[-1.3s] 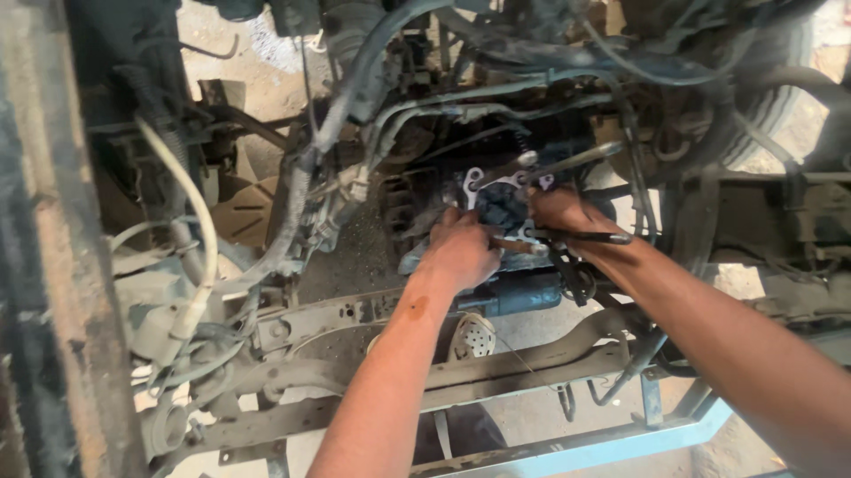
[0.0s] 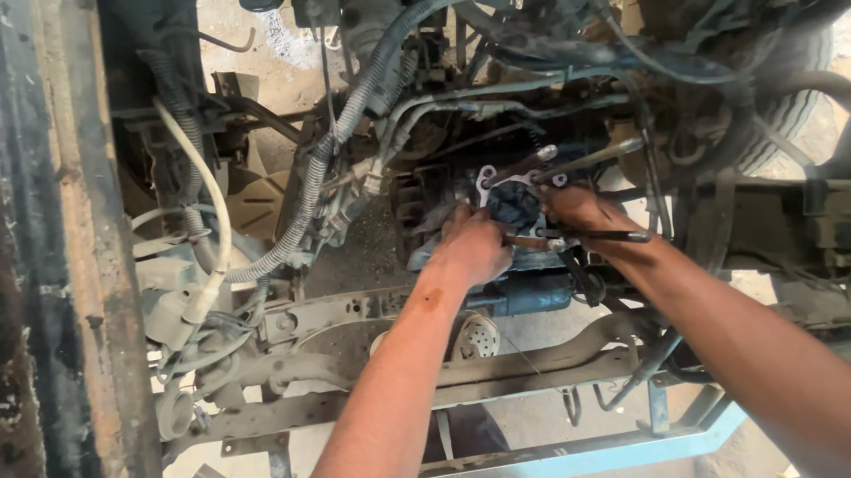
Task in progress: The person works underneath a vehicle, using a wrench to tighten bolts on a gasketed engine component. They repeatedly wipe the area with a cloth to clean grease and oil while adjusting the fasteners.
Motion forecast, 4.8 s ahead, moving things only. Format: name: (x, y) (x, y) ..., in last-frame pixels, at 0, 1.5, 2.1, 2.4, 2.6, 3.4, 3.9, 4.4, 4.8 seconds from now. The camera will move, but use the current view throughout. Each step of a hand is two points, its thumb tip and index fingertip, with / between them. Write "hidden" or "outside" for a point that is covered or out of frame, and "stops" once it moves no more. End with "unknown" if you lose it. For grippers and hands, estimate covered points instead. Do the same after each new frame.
flat metal scraper blade: (535, 191) (521, 188) (510, 151) (509, 149) (508, 147) (505, 142) (493, 146) (491, 145) (489, 153)
greasy gray cloth: (424, 254) (433, 237) (470, 266) (470, 252) (464, 239) (461, 245) (463, 245) stops
left hand: (500, 256)/(505, 242) (492, 240)/(497, 226) (482, 217)/(483, 203) (472, 207)/(471, 182) (471, 199)/(458, 151) (481, 198)/(474, 170) stops
right hand: (544, 186)/(543, 204) (532, 203)/(526, 200) (528, 153)/(526, 151) (527, 164)/(533, 157) (523, 168)/(519, 160) (499, 159)/(497, 160) (497, 159)/(499, 160) (496, 153)/(489, 136) (495, 159)/(494, 153)

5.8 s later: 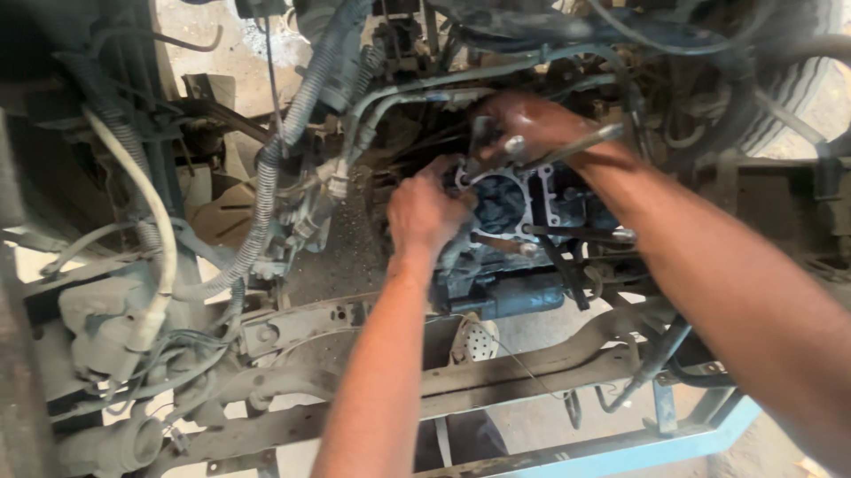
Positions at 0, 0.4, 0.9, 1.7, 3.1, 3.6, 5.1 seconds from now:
greasy gray cloth: (455, 247) (458, 249) (457, 247) (454, 250) (469, 215) (467, 220) (444, 249)
left hand: (468, 193)/(457, 156) (471, 195)/(457, 157) (472, 195)/(457, 155) (471, 197)/(457, 158) (472, 213)/(473, 194) (474, 215)/(473, 196) (470, 196)/(464, 183)
right hand: (482, 157)/(477, 137) (486, 166)/(488, 150) (481, 170)/(482, 149) (480, 173)/(462, 137) (478, 149)/(489, 158) (483, 163)/(488, 165) (484, 182)/(488, 181)

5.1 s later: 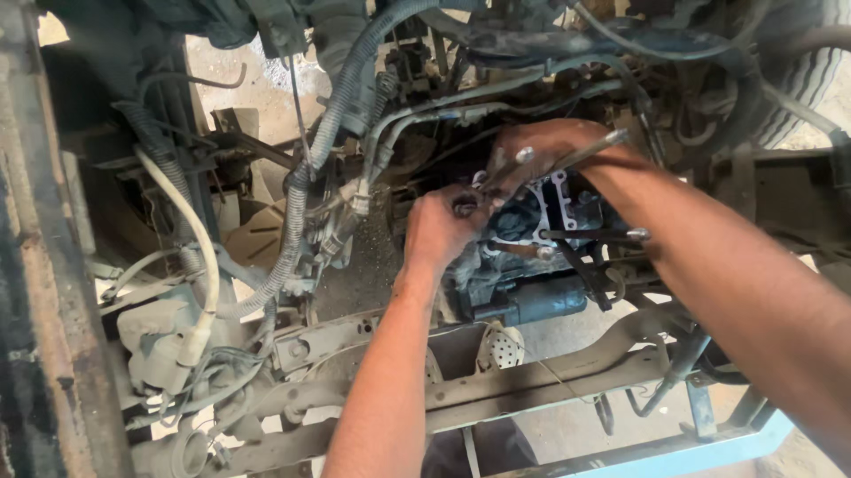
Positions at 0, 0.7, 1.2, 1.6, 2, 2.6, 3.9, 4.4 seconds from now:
flat metal scraper blade: (496, 166) (468, 196) (455, 173) (465, 161) (470, 169) (476, 175) stops
greasy gray cloth: (464, 259) (445, 247) (451, 239) (461, 240) (464, 242) (467, 249) stops
left hand: (486, 208)/(480, 196) (445, 195)/(440, 193) (446, 165)/(436, 163) (458, 189)/(457, 171) (458, 192)/(458, 167) (454, 193)/(460, 167) (458, 209)/(467, 177) (459, 210)/(465, 176)
right hand: (498, 194)/(502, 193) (489, 143)/(482, 146) (492, 145)/(482, 149) (493, 146)/(482, 145) (492, 150)/(485, 147) (493, 147)/(487, 148) (490, 154)/(485, 156) (489, 156)/(486, 159)

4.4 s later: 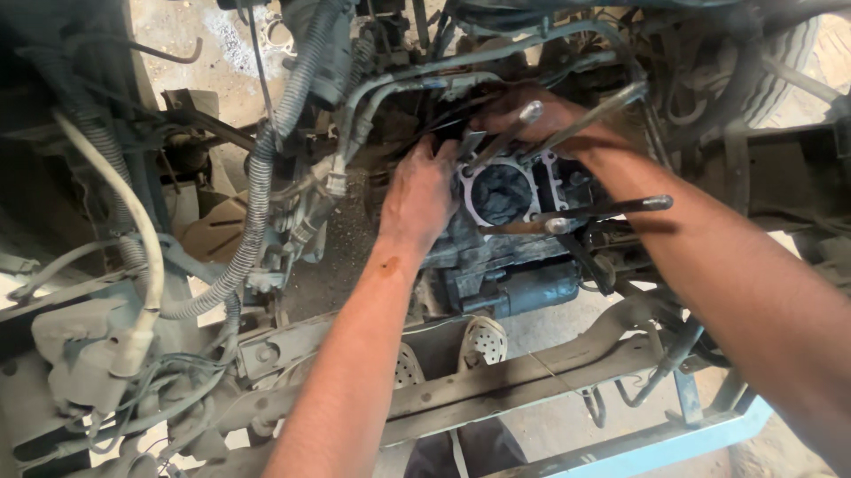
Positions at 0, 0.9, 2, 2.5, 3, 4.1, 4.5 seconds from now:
flat metal scraper blade: (469, 145) (467, 149) (448, 139) (452, 140) (456, 137) (454, 132) (449, 138)
left hand: (448, 187)/(455, 147) (452, 192)/(454, 152) (454, 168)/(450, 140) (457, 170)/(455, 147) (455, 171)/(459, 142) (463, 178)/(444, 160) (458, 169)/(451, 146)

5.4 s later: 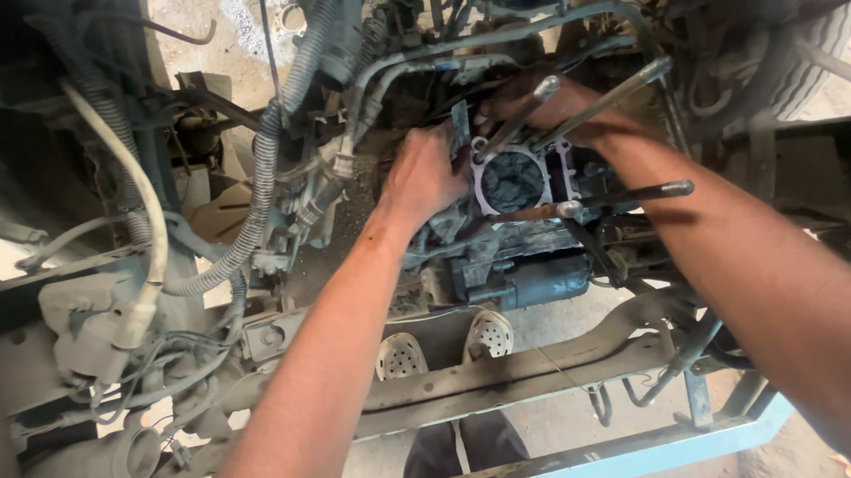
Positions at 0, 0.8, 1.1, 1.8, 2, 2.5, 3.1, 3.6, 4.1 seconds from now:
flat metal scraper blade: (460, 126) (459, 122) (467, 130) (456, 148) (454, 153) (447, 165) (528, 136) (609, 62) (597, 78)
greasy gray cloth: (445, 224) (444, 219) (444, 221) (465, 232) (460, 232) (478, 231) (470, 239) (465, 185) (449, 188)
left hand: (468, 156)/(461, 136) (465, 155)/(466, 130) (466, 167)/(469, 145) (472, 182)/(481, 169) (462, 182)/(479, 167) (474, 177)/(461, 184) (535, 208)/(516, 186) (479, 190)/(463, 157) (490, 226)/(509, 192)
right hand: (490, 109)/(484, 113) (493, 109)/(488, 113) (488, 111)/(489, 119) (489, 114)/(482, 114) (493, 112)/(485, 115) (606, 128)/(618, 114) (519, 169)/(544, 141) (583, 92)/(619, 71) (567, 106)/(603, 82)

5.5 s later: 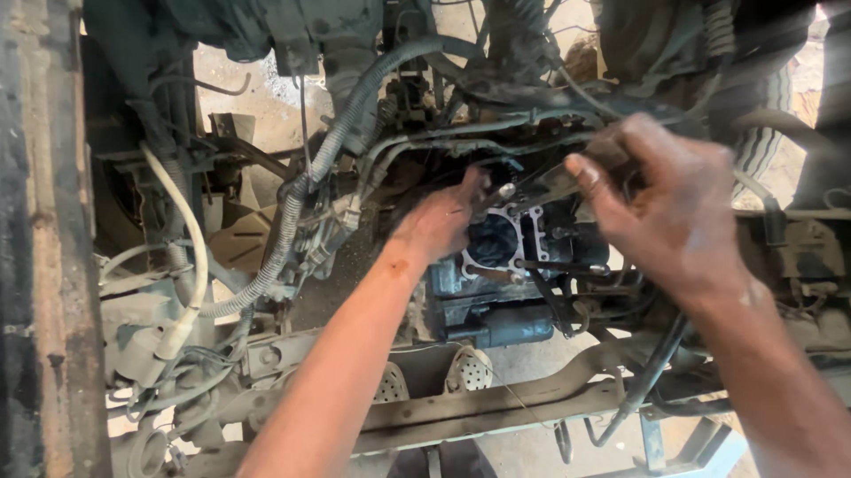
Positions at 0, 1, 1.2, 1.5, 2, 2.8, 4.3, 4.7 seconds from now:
flat metal scraper blade: (574, 173) (645, 150) (652, 141) (678, 132) (701, 128) (711, 123) (697, 120) (689, 137)
greasy gray cloth: (432, 203) (484, 332) (522, 315) (637, 317) (519, 242) (533, 234) (503, 229) (532, 242)
left hand: (456, 230)/(477, 168) (571, 371)/(569, 351) (608, 371)/(618, 360) (681, 398)/(672, 336) (589, 248)/(525, 222) (565, 243)/(549, 224) (549, 243)/(541, 232) (570, 240)/(562, 218)
right hand: (578, 162)/(598, 163) (638, 139)/(664, 146) (648, 132)/(674, 143) (676, 123)/(693, 143) (701, 109)/(725, 126) (709, 105)/(727, 128) (693, 107)/(715, 123) (686, 121)/(701, 130)

